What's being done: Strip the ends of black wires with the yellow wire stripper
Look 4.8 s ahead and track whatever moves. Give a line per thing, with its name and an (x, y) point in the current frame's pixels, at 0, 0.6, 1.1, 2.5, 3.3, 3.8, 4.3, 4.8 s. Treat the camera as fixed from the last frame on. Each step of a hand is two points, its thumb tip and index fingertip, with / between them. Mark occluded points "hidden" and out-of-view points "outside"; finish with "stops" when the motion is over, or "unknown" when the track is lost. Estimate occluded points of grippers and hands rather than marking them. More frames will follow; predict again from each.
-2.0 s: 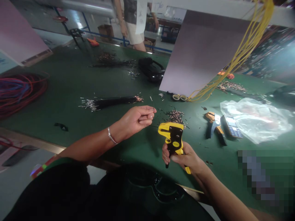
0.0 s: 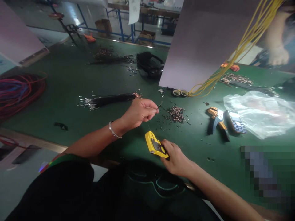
yellow and black wire stripper: (158, 148) (165, 139) (168, 137) (173, 128) (167, 138) (158, 149) (166, 137) (154, 143)
single short black wire: (157, 110) (155, 110) (157, 110) (157, 113) (157, 113) (159, 115) (152, 101) (153, 101)
left hand: (157, 112)/(158, 113) (156, 111)/(155, 112) (156, 112)/(156, 112) (156, 113)/(156, 113) (157, 114)/(157, 114) (160, 117)/(159, 117) (152, 103)/(152, 103) (152, 103)/(154, 104)
right hand: (165, 156)/(162, 152) (160, 151)/(162, 149) (162, 151)/(163, 148) (173, 147)/(171, 142) (170, 159)/(168, 152) (164, 161)/(162, 158) (170, 147)/(167, 142) (160, 149)/(158, 139)

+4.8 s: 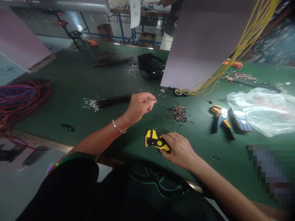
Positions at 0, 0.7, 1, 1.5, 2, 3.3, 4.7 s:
yellow and black wire stripper: (157, 142) (159, 142) (159, 142) (159, 142) (159, 142) (159, 141) (179, 128)
single short black wire: (155, 101) (161, 110) (162, 112) (166, 115) (167, 115) (163, 112) (153, 96)
left hand: (154, 102)/(156, 104) (162, 111)/(163, 112) (164, 113)/(163, 112) (165, 115)/(165, 116) (167, 116)/(167, 117) (165, 114)/(166, 115) (152, 96)/(156, 96)
right hand: (164, 148)/(161, 138) (161, 131)/(160, 133) (168, 130)/(166, 131) (174, 128)/(177, 134) (175, 127)/(174, 134) (163, 152)/(162, 135) (174, 147)/(170, 134)

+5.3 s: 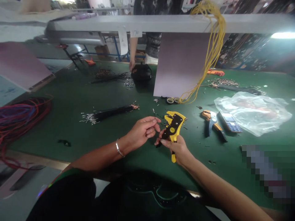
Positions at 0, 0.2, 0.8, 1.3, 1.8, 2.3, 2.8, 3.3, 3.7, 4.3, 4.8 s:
yellow and black wire stripper: (174, 127) (176, 128) (180, 127) (181, 127) (182, 125) (175, 130) (172, 133) (170, 135) (170, 136) (170, 138) (169, 138)
single short black wire: (157, 121) (158, 123) (159, 124) (160, 128) (154, 132) (144, 121) stops
left hand: (159, 122)/(161, 122) (159, 123)/(162, 124) (159, 122)/(162, 123) (164, 129)/(165, 129) (166, 140)/(165, 143) (155, 125)/(158, 125) (156, 125)/(157, 127) (154, 126)/(155, 127) (153, 128)/(154, 129) stops
right hand: (161, 139)/(162, 135) (164, 141)/(163, 136) (166, 140)/(167, 135) (169, 139)/(170, 135) (170, 138)/(171, 134) (168, 146)/(167, 141) (167, 149)/(164, 144) (167, 153)/(163, 147) (168, 154)/(164, 149) (166, 154)/(166, 153) (163, 153)/(167, 154)

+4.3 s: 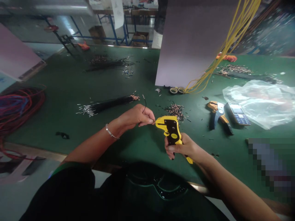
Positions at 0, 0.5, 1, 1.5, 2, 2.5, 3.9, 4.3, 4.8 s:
yellow and black wire stripper: (173, 132) (171, 132) (173, 130) (188, 118) (175, 122) (176, 123) (170, 126) stops
single short black wire: (145, 112) (145, 112) (144, 110) (142, 108) (139, 107) (148, 116) (154, 119) stops
left hand: (152, 123)/(154, 123) (152, 122)/(154, 122) (153, 121)/(155, 121) (153, 116)/(152, 117) (153, 112)/(153, 113) (160, 120)/(159, 123) (164, 128)/(164, 131) (163, 128)/(164, 130) (164, 127)/(161, 131)
right hand: (168, 149)/(167, 147) (165, 148)/(169, 148) (166, 145)/(170, 147) (179, 133)/(180, 131) (169, 136)/(167, 129) (168, 136)/(166, 128) (165, 135)/(168, 137) (162, 135)/(165, 136) (161, 135)/(164, 138)

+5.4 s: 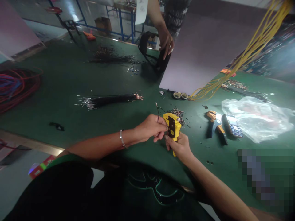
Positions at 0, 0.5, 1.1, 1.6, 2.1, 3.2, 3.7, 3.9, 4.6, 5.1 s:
yellow and black wire stripper: (172, 127) (184, 124) (189, 124) (183, 128) (180, 132) (180, 134) (174, 135) (166, 138) (161, 140) (164, 134)
single short black wire: (159, 120) (161, 124) (162, 126) (161, 114) (157, 109) (157, 113) (158, 109) (157, 107) (160, 106) (159, 105)
left hand: (168, 129)/(167, 131) (169, 135)/(167, 137) (169, 136)/(166, 137) (164, 115)/(160, 118) (157, 106)/(153, 109) (158, 110)/(155, 114) (159, 103)/(163, 103) (160, 106)/(164, 106) (163, 107)/(165, 110) (161, 105)/(164, 106)
right hand: (164, 136)/(168, 141) (173, 134)/(171, 132) (174, 134)/(175, 132) (172, 140)/(172, 135) (172, 149)/(168, 140) (172, 149)/(170, 145) (165, 147)/(166, 145) (162, 152)/(163, 149) (162, 152)/(165, 150) (162, 147)/(163, 146)

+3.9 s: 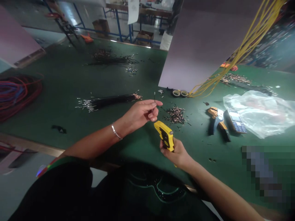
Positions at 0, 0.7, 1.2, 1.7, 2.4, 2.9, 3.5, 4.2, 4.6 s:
yellow and black wire stripper: (166, 137) (161, 139) (164, 133) (170, 129) (175, 129) (174, 131) (174, 130) (175, 131) (179, 129)
left hand: (157, 105)/(162, 105) (160, 106)/(162, 109) (159, 104)/(162, 105) (154, 101)/(157, 102) (152, 98)/(156, 100) (156, 102)/(159, 103) (155, 103)/(159, 104) (155, 104)/(158, 105) (155, 101)/(158, 102)
right hand: (161, 151)/(162, 148) (162, 151)/(165, 149) (162, 146)/(163, 145) (165, 143)/(167, 141) (169, 145)/(168, 139) (167, 150)/(164, 141) (165, 146)/(166, 142) (166, 145)/(168, 143) (169, 145)/(168, 138)

